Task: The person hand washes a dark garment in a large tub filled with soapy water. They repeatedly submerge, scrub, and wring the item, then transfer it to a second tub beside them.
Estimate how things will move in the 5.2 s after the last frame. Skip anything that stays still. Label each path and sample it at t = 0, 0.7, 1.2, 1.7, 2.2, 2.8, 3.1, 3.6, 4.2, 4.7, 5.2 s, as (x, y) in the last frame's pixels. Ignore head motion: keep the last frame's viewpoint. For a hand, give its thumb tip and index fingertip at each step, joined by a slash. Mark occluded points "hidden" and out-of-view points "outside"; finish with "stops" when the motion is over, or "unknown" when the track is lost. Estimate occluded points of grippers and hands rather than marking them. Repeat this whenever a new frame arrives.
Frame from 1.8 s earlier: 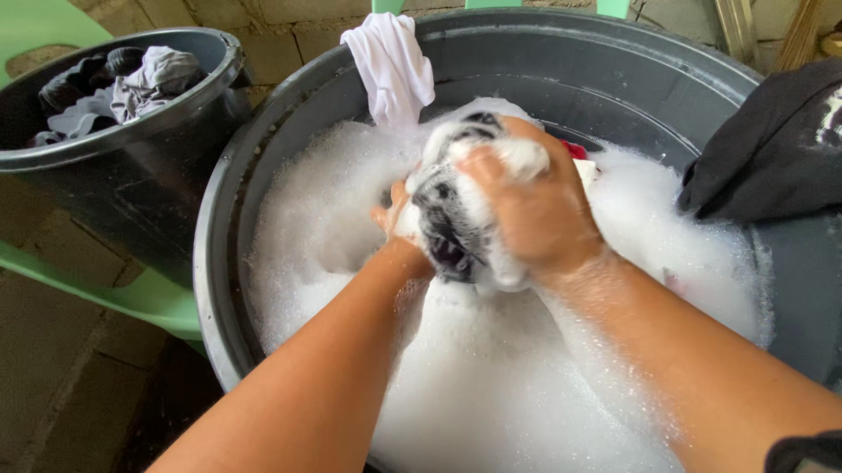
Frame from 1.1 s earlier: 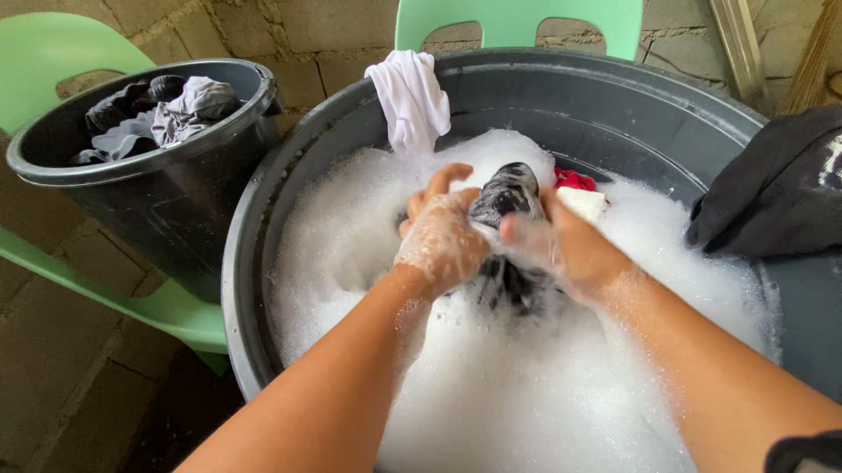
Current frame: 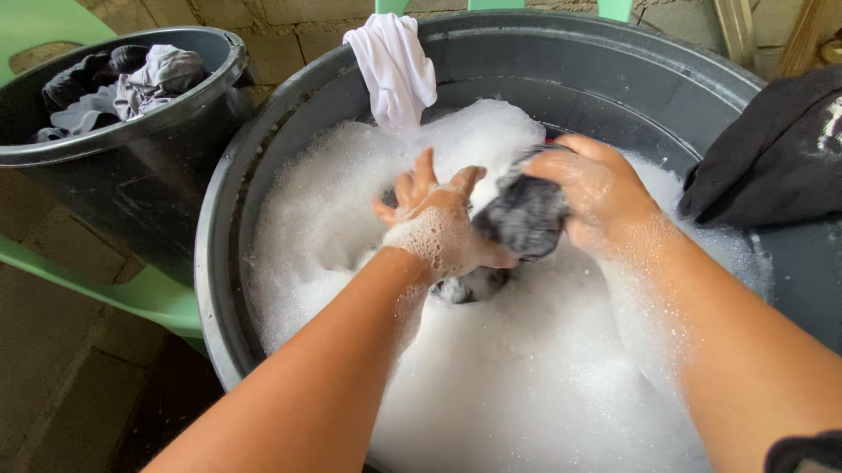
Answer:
black wet garment: (520, 221) (442, 190) (463, 169) (519, 208) (505, 221) (474, 237) (495, 219) (507, 203) (476, 200) (523, 185) (426, 170)
left hand: (504, 252)/(481, 181) (450, 143)/(392, 137) (480, 188)/(420, 147) (509, 220)/(491, 159) (404, 165)/(383, 166) (434, 270)/(439, 251) (403, 224)/(385, 200) (525, 235)/(477, 145) (449, 205)/(386, 150) (514, 232)/(494, 149) (445, 150)/(371, 124)
right hand: (531, 164)/(528, 162) (501, 186)/(499, 164) (555, 127)/(528, 133) (550, 141)/(547, 160) (580, 197)/(589, 208) (524, 264)/(520, 265) (553, 178)/(546, 179) (534, 166)/(522, 151) (510, 162)/(511, 137) (542, 113)/(546, 103) (479, 236)/(484, 227)

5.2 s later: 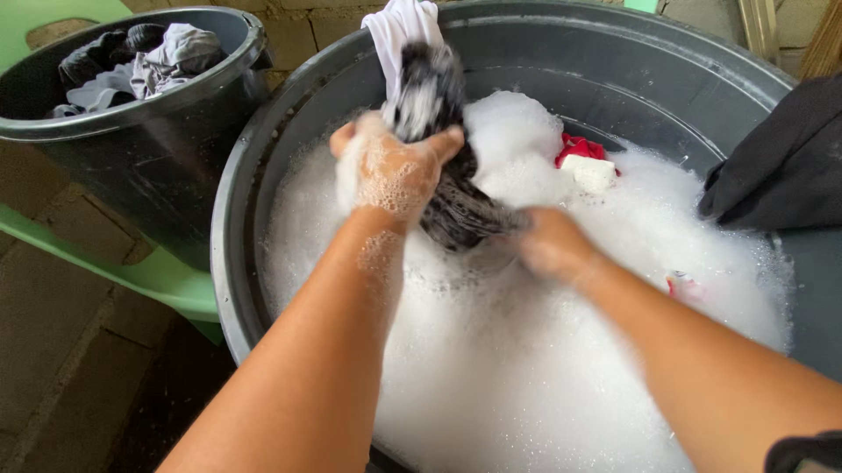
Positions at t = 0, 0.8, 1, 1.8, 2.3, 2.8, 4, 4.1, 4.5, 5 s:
black wet garment: (445, 164) (500, 158) (467, 164) (523, 194) (500, 189) (511, 199) (480, 191) (477, 189) (492, 180) (465, 214)
left hand: (467, 145)/(392, 116) (502, 147)/(461, 82) (471, 160)/(401, 98) (487, 217)/(474, 174) (486, 167)/(472, 149) (498, 227)/(484, 178) (449, 135)/(432, 133) (432, 125)/(416, 127) (411, 109)/(395, 116) (435, 109)/(418, 123)
right hand: (495, 233)/(499, 224) (487, 255)/(493, 233) (507, 264)/(513, 243) (569, 181)/(576, 181) (496, 221)/(489, 199) (523, 130)/(541, 86) (527, 217)/(531, 209) (534, 215)/(546, 201) (604, 199)/(603, 177) (619, 140)/(618, 151)

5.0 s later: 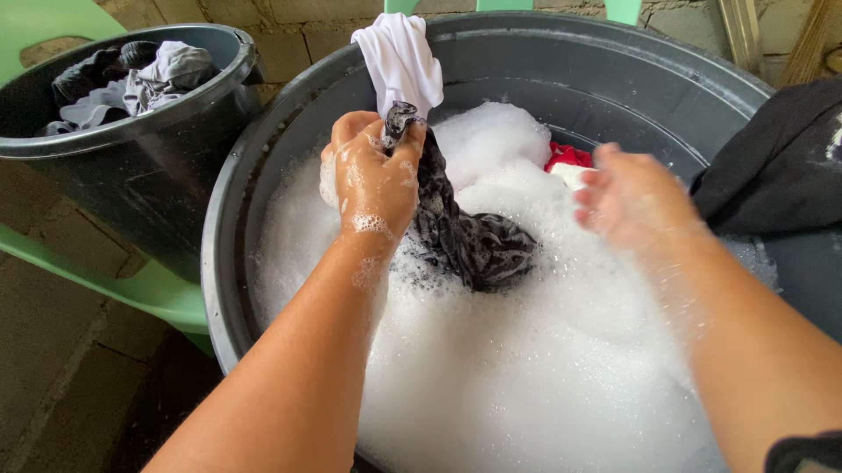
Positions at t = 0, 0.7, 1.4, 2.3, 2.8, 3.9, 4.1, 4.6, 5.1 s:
black wet garment: (454, 223) (489, 198) (516, 227) (542, 140) (535, 187) (610, 96) (507, 137) (480, 188) (465, 167)
left hand: (422, 123)/(406, 136) (420, 125)/(406, 131) (528, 211)/(504, 168) (548, 269)/(503, 146) (492, 218)/(496, 189) (406, 77)/(428, 55) (379, 89)/(405, 70) (415, 102)/(461, 87) (395, 100)/(432, 88)
right hand: (604, 149)/(604, 159) (590, 168)/(576, 171) (519, 179)/(531, 154) (592, 74)/(562, 75) (611, 196)/(644, 149) (558, 114)/(551, 114) (534, 159)/(516, 153) (536, 173)/(458, 170) (498, 160)/(507, 123)

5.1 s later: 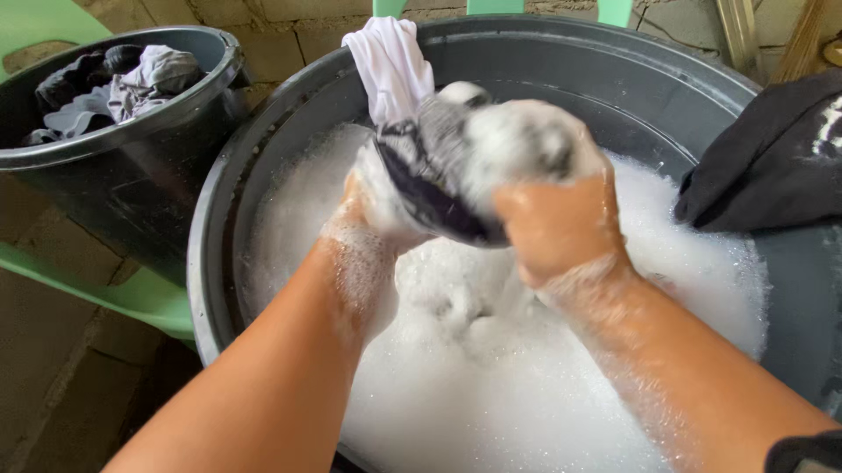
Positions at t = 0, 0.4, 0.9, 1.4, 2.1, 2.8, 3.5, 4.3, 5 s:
black wet garment: (460, 168) (442, 245) (463, 320) (437, 175) (91, 90) hidden hidden hidden hidden
dark garment with white lettered band: hidden hidden hidden hidden hidden (500, 249) (482, 195) (513, 180) (480, 226)
left hand: (389, 102)/(426, 89) (500, 118)/(521, 119) (512, 153)/(521, 157) (367, 142)/(386, 151) (358, 101)/(385, 130) (503, 269)/(506, 222) (482, 113)/(480, 110) (505, 215)/(484, 152) (429, 183)/(372, 164)
right hand: (494, 162)/(502, 124) (426, 307)/(417, 267) (467, 366)/(454, 336) (493, 125)/(474, 142) (431, 247)/(431, 249) (505, 207)/(492, 201) (484, 175)/(488, 176) (552, 83)/(535, 107) (513, 257)/(519, 249)

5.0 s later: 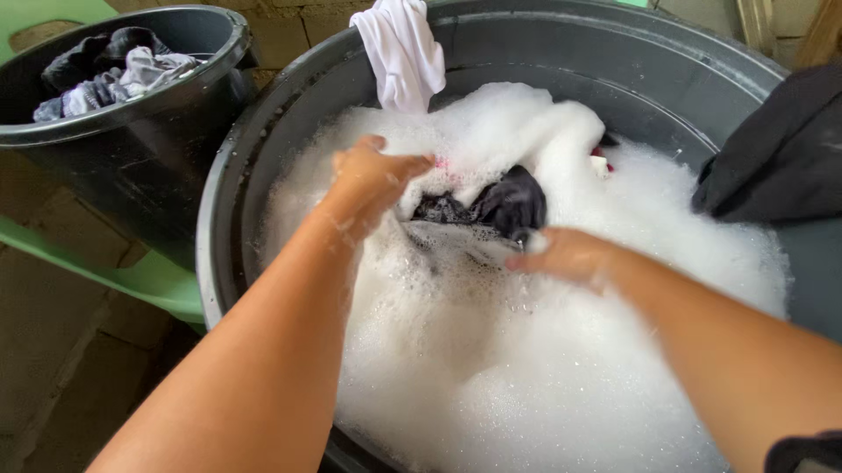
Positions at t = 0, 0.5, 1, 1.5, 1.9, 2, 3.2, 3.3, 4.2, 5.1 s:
dark garment with white lettered band: (489, 213) (508, 180) (480, 183) (510, 145) (513, 192) (506, 186) (536, 162) (547, 168) (492, 217) (490, 212)
left hand: (439, 167)/(380, 148) (547, 216)/(516, 134) (466, 108)/(439, 117) (528, 245)/(479, 186) (476, 185)/(455, 177) (457, 177)/(435, 173) (420, 131)/(407, 146) (440, 150)/(420, 149) (443, 253)/(433, 240) (480, 203)/(474, 186)
right hand: (522, 244)/(528, 237) (499, 98)/(483, 106) (501, 197)/(499, 187) (530, 64)/(517, 70) (605, 114)/(626, 158) (628, 96)/(638, 138) (678, 24)/(664, 18) (687, 32)/(672, 29) (586, 201)/(598, 201) (486, 257)/(495, 208)

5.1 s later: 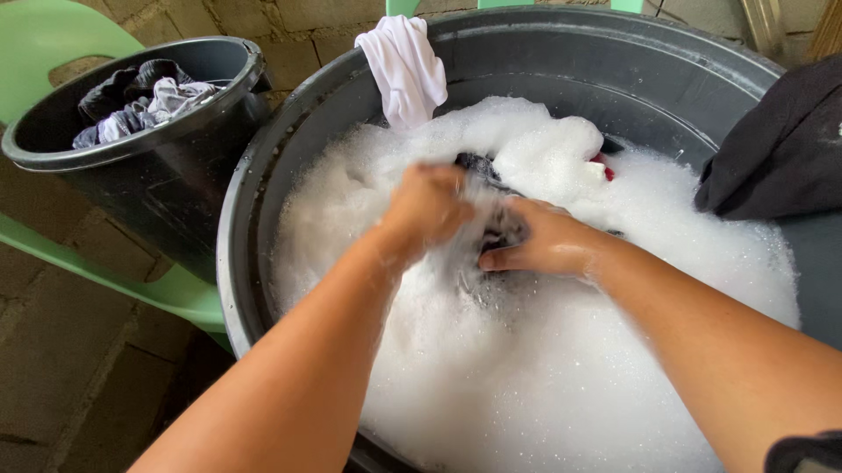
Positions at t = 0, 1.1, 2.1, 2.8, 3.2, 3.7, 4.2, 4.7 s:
dark garment with white lettered band: (489, 217) (471, 226) (514, 224) (530, 226) (522, 232) (584, 160) (538, 227) (525, 220)
left hand: (479, 208)/(473, 192) (457, 156)/(452, 175) (519, 197)/(526, 191) (511, 156)/(552, 169) (521, 144)/(547, 153) (562, 215)/(537, 185) (522, 110)/(562, 140) (518, 138)/(532, 162)
right hand: (486, 261)/(495, 213) (562, 216)/(540, 180) (506, 244)/(492, 169) (529, 121)/(542, 122) (504, 165)/(527, 146) (632, 31)/(615, 49) (521, 118)/(533, 111) (538, 130)/(507, 101)

